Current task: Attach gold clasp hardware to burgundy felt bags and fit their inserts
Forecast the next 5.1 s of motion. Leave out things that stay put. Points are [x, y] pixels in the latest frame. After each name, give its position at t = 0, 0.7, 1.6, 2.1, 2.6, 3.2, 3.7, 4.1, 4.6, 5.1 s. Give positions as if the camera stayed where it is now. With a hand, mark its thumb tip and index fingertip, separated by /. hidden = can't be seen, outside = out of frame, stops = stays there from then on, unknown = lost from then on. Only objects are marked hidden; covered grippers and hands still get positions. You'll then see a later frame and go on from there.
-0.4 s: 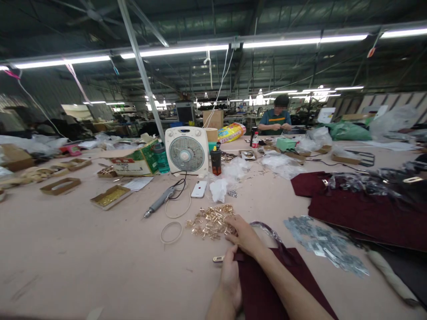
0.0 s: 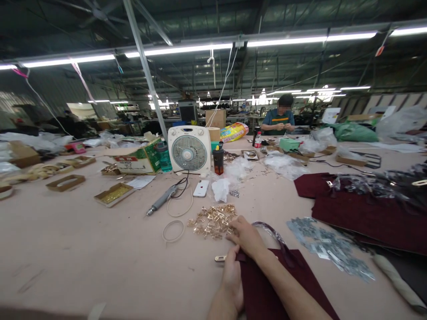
burgundy bag panel with handle and beige backing: [284, 289] [279, 297] [280, 287] [278, 284] [279, 285] [280, 283] [275, 275] [280, 278] [278, 276] [277, 281]
gold clasp loop: hidden [238, 216] [255, 252] [254, 256] [254, 253] [248, 253] [243, 254] [244, 254] [247, 252] [250, 250]
left hand: [245, 242]/[261, 240] [247, 244]/[262, 241] [241, 240]/[253, 233] [239, 240]/[252, 233] [241, 240]/[251, 232] [242, 242]/[251, 234] [235, 239]/[255, 242] [236, 238]/[254, 237] [234, 237]/[248, 232] [241, 239]/[253, 230]
right hand: [230, 236]/[229, 230] [238, 218]/[235, 217] [260, 256]/[256, 254] [257, 262]/[257, 256] [255, 258]/[255, 253] [250, 257]/[247, 252] [254, 252]/[251, 240] [228, 230]/[224, 231] [225, 225]/[223, 229] [282, 220]/[278, 221]

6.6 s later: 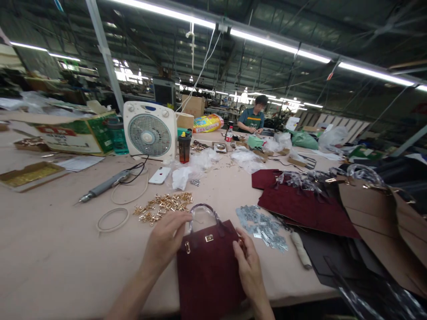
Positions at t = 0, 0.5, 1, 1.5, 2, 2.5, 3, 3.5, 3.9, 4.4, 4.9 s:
burgundy bag panel with handle and beige backing: [210, 274] [210, 278] [211, 273] [211, 275] [212, 272] [213, 271] [211, 272] [210, 273] [210, 274] [212, 270] [214, 283]
gold clasp loop: [187, 247] hidden hidden hidden hidden hidden [187, 262] [186, 263] [186, 264] [185, 262] [183, 272]
gold clasp loop: hidden hidden hidden hidden [232, 224] [231, 227] [231, 226] [228, 227] [224, 229] [225, 230] [227, 238]
left hand: [187, 223]/[194, 221] [225, 229]/[227, 233] [233, 225]/[236, 226] [250, 216]/[246, 232] [229, 211]/[232, 212] [222, 219]/[216, 226] [224, 223]/[217, 229] [221, 225]/[219, 230] [220, 226]/[219, 230] [220, 222]/[216, 227] [226, 227]/[219, 235]

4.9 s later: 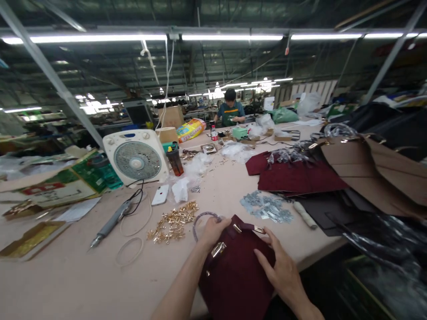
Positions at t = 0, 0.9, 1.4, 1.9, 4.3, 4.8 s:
burgundy bag panel with handle and beige backing: [237, 271] [240, 278] [240, 285] [242, 265] [240, 247] [237, 254]
left hand: [233, 220]/[229, 229] [231, 198]/[246, 226] unknown
right hand: [258, 250]/[263, 228] [289, 284]/[248, 292] [290, 255]/[271, 234] [264, 229]/[260, 217] [238, 266]/[234, 233] [296, 214]/[292, 210]

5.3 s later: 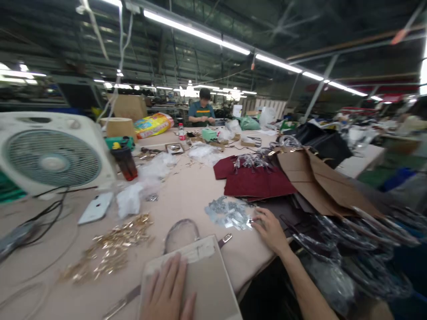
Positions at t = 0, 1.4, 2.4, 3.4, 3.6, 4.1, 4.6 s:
burgundy bag panel with handle and beige backing: [190, 292] [184, 312] [186, 319] [183, 314] [184, 317] [182, 316] [197, 293]
square silver backing plate: [252, 221] [181, 263] [182, 264] [180, 268] [182, 269] [183, 269] [187, 262]
left hand: [187, 291]/[189, 263] [190, 269]/[183, 251] [173, 258]/[180, 251] [183, 251]/[181, 257] [177, 251]/[179, 256] [176, 265]/[180, 254] [178, 256]/[181, 248]
right hand: [254, 223]/[254, 221] [179, 260]/[184, 265] [182, 262]/[181, 267] [189, 269]/[179, 275] [186, 265]/[180, 270] [185, 265]/[178, 267] [198, 258]/[192, 249]

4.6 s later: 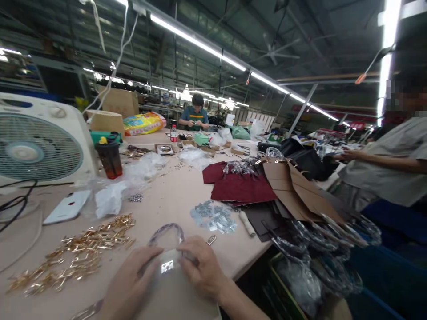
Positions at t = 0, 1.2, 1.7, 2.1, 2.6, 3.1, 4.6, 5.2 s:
burgundy bag panel with handle and beige backing: [175, 298] [172, 299] outside [167, 318] [166, 311] [163, 314] [164, 317] [165, 312]
narrow silver backing plate: hidden [230, 213] [225, 228] [224, 227] [210, 236] [207, 242] [195, 258] [196, 258]
left hand: [159, 259]/[162, 252] [153, 256]/[160, 253] [170, 276]/[173, 259] [202, 271]/[194, 257] [199, 264]/[194, 261] [198, 260]/[194, 264] [195, 267]/[195, 255] [201, 269]/[196, 254]
right hand: [180, 261]/[174, 251] [231, 212]/[230, 214] [224, 229]/[223, 226] [224, 230]/[223, 229] [210, 239]/[209, 238] [207, 244]/[206, 244] [195, 255]/[192, 254] [221, 224]/[220, 224]

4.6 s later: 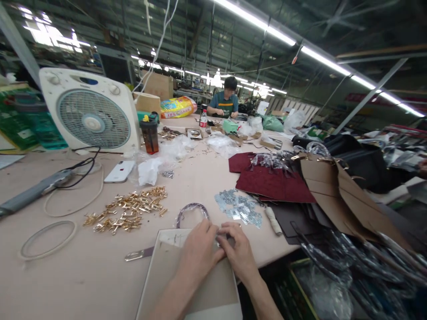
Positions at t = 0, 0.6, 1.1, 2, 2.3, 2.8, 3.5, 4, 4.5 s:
burgundy bag panel with handle and beige backing: [190, 280] [191, 276] [193, 275] [190, 287] [184, 288] [183, 286] [183, 290] [183, 287] [188, 280]
narrow silver backing plate: hidden hidden [244, 214] [244, 212] [197, 215] [175, 233] [162, 244] [162, 251] [166, 247]
left hand: [219, 246]/[220, 236] [224, 250]/[221, 235] [224, 251]/[221, 236] [169, 264]/[168, 240] [167, 261]/[165, 249] [168, 257]/[164, 250] [173, 263]/[168, 237] [172, 261]/[168, 237] [170, 254]/[168, 233]
right hand: [220, 236]/[218, 235] [248, 214]/[246, 213] [245, 214]/[244, 216] [242, 212]/[245, 207] [196, 219]/[198, 212] [174, 232]/[175, 231] [161, 243]/[162, 249] [165, 243]/[161, 244] [210, 212]/[210, 204]

